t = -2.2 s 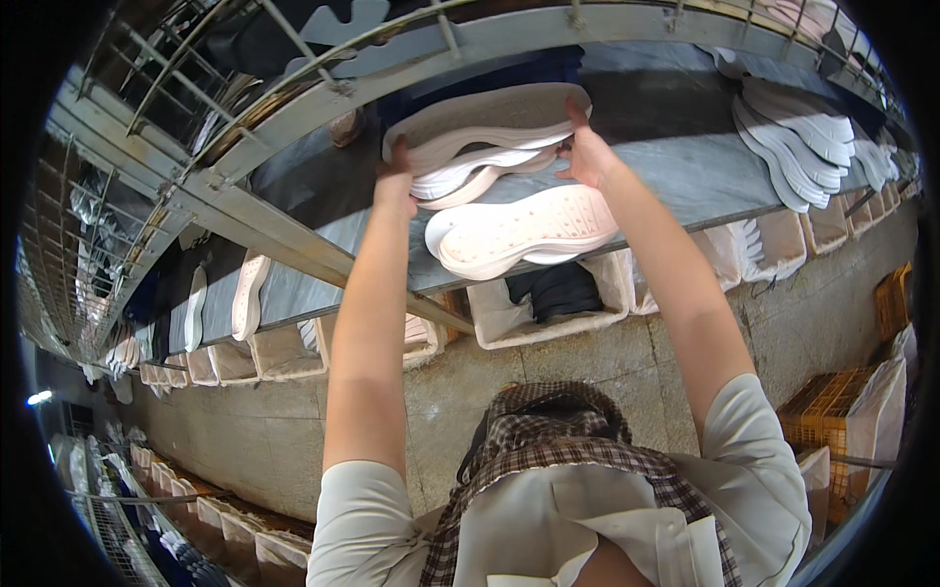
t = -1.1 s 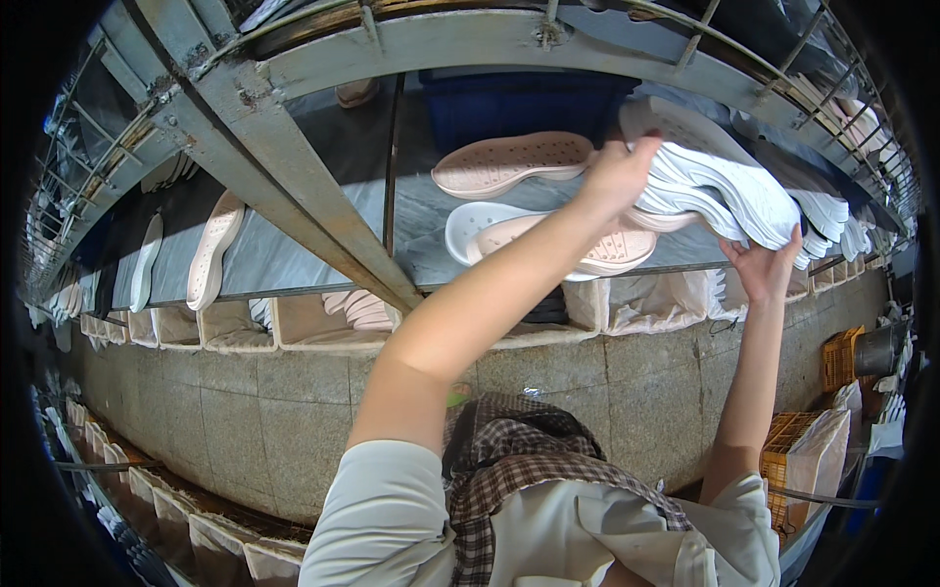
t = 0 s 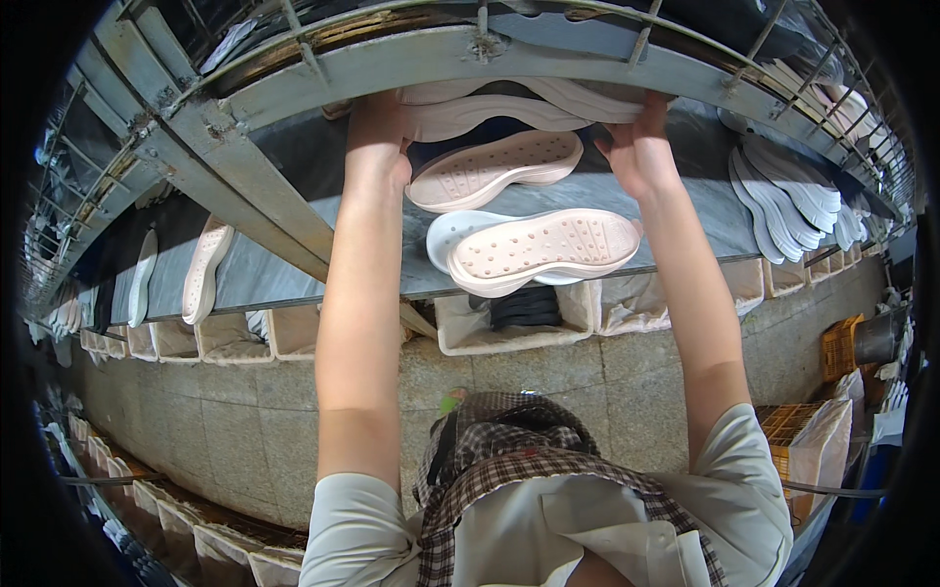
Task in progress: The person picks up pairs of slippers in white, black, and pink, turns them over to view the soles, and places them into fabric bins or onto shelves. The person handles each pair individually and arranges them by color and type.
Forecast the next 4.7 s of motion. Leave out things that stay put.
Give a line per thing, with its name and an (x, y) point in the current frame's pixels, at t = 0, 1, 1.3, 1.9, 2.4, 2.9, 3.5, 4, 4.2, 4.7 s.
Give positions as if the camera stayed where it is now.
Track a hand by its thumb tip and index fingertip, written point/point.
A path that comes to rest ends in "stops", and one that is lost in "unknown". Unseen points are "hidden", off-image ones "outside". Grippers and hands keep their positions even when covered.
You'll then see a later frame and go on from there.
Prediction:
stack of white soles: (521, 106) (506, 128) (575, 131) (693, 188) (667, 181) (542, 180) (535, 163) stops
pale pink sole: (493, 163) (493, 163) (482, 173) (517, 139) (477, 113) (518, 156) (429, 383) (297, 449) (264, 473) (282, 475)
pale pink sole: (496, 181) (496, 181) (487, 188) (530, 165) (518, 121) (557, 159) (438, 407) (338, 436) (316, 429) (347, 418)
left hand: (388, 58)/(393, 64) (393, 125)/(401, 130) (421, 125)/(405, 113) (428, 151)/(439, 161) (396, 154)/(423, 155) (406, 217)/(410, 192) (305, 369)/(316, 340) (302, 461)/(303, 445) (265, 480)/(271, 462) (283, 477)/(299, 477)
right hand: (657, 85)/(619, 79) (596, 98)/(591, 104) (676, 118)/(645, 113) (749, 211)/(729, 203) (719, 183)/(698, 177) (579, 129)/(562, 139) (518, 345)/(492, 351) (347, 482)/(341, 437) (347, 464)/(333, 425) (361, 450)/(357, 424)

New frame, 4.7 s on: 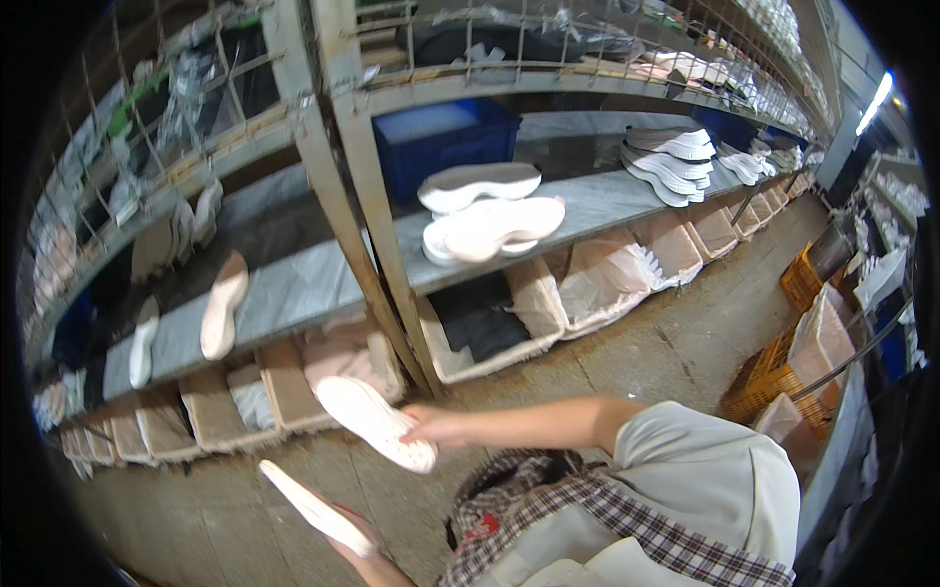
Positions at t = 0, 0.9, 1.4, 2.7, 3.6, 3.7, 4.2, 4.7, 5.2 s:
pale pink sole: (316, 508) (493, 328) (633, 247) (436, 184) (498, 158) stops
pale pink sole: (376, 423) (514, 340) (636, 269) (441, 204) (496, 177) stops
left hand: (317, 510)/(334, 509) (497, 342)/(486, 323) (638, 259)/(622, 246) (434, 164)/(427, 160) (595, 313)/(593, 305) (576, 339)/(573, 331) (585, 367)/(571, 366) (644, 301)/(632, 303) (685, 269)/(674, 269)
right hand: (397, 443)/(386, 427) (554, 367)/(536, 346) (669, 286)/(659, 266) (628, 341)/(625, 342) (622, 452)/(624, 455) (624, 469)/(625, 472) (648, 462)/(647, 466) (701, 365)/(698, 370) (723, 348)/(721, 352)

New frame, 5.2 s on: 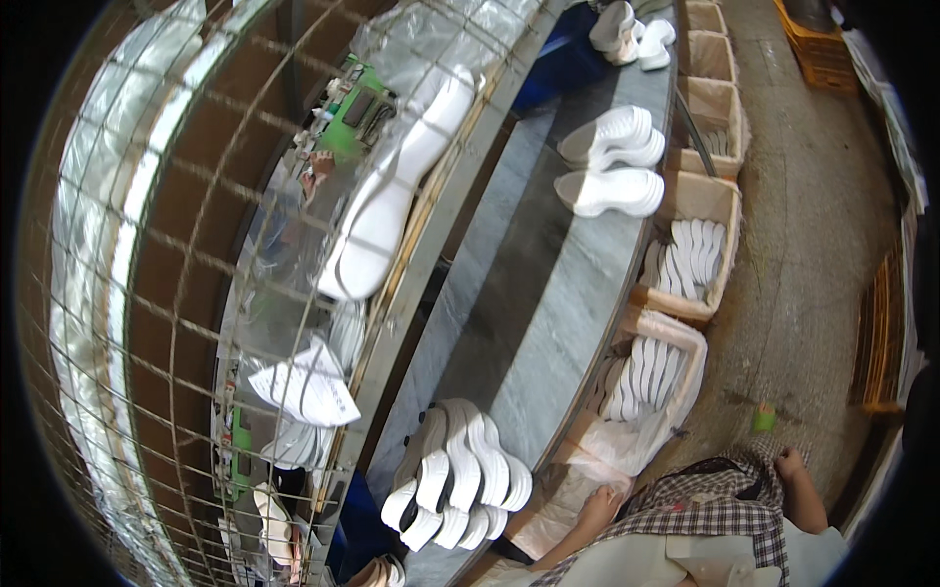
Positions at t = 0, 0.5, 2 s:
left hand: (623, 492)/(611, 496) (676, 428)/(672, 420) (462, 325)/(462, 330)
right hand: (780, 461)/(782, 459) (830, 381)/(828, 382) (783, 422)/(781, 424)

